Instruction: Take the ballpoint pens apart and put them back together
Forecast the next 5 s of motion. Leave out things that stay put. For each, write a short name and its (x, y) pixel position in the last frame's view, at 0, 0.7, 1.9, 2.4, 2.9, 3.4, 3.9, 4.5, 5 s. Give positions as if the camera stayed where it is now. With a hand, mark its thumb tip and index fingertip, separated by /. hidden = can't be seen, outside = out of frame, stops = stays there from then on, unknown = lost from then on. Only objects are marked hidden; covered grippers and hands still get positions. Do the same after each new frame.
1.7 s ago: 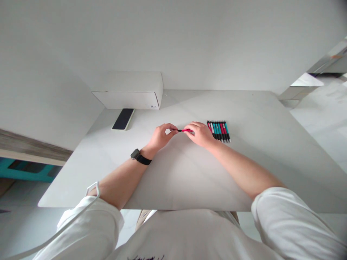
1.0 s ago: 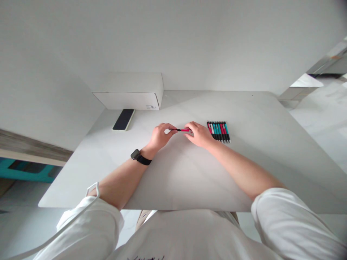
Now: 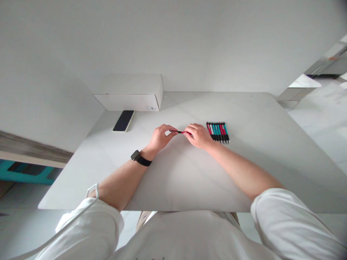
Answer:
pink pen barrel: (187, 133) (187, 133) (187, 136) (187, 127) (230, 103) (232, 126) (229, 130) stops
black pen grip with refill: (178, 132) (178, 132) (179, 135) (179, 135) (230, 116) (236, 135) (231, 138) stops
left hand: (178, 133)/(177, 132) (178, 133)/(177, 132) (178, 136)/(178, 135) (180, 136)/(179, 135) (181, 139)/(182, 138) (180, 139)/(181, 138) (179, 139)/(180, 138) (178, 139)/(180, 137) (181, 146)/(184, 146)
right hand: (185, 134)/(185, 135) (185, 135)/(184, 133) (184, 135)/(184, 137) (186, 129)/(185, 127) (227, 101)/(229, 94) (227, 130)/(229, 128) (224, 130)/(226, 128) (219, 120)/(220, 118) (193, 148)/(190, 144)

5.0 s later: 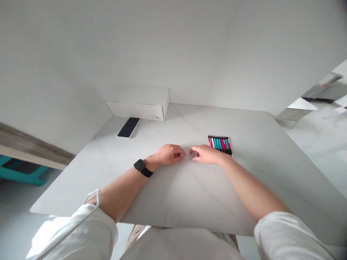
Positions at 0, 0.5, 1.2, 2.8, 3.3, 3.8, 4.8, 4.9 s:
left hand: (182, 157)/(186, 157) (184, 158)/(185, 158) (123, 131)/(117, 129) (127, 137)/(124, 133) unknown

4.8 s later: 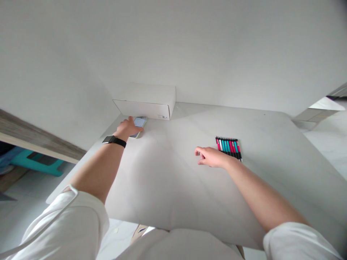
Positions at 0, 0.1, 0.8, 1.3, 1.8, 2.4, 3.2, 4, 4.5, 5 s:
smartphone: (138, 127) (138, 128) (143, 134) (143, 134) (143, 134) (143, 133) hidden (142, 134) stops
left hand: (143, 129)/(132, 120) (143, 130)/(132, 120) (148, 135)/(139, 125) stops

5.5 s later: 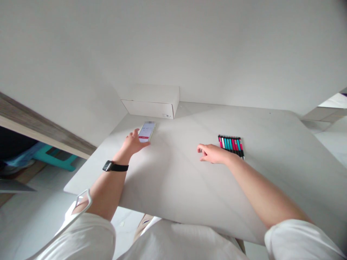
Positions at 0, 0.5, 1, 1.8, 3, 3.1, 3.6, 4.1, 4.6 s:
smartphone: (146, 131) (147, 131) (147, 131) (147, 131) (147, 131) (147, 131) (144, 128) (143, 125) (143, 125)
left hand: (149, 143)/(139, 130) (149, 142)/(138, 129) (149, 142)/(139, 129) (149, 142)/(139, 130) (152, 136)/(140, 126) (152, 136)/(141, 126) (149, 132)/(138, 123) (149, 128)/(137, 120) (168, 133)/(166, 130)

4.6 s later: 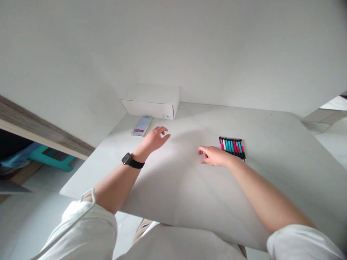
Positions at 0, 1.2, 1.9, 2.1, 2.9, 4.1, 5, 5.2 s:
left hand: (168, 134)/(167, 131) (194, 149)/(198, 150) (193, 149)/(195, 151) (197, 148)/(194, 151) stops

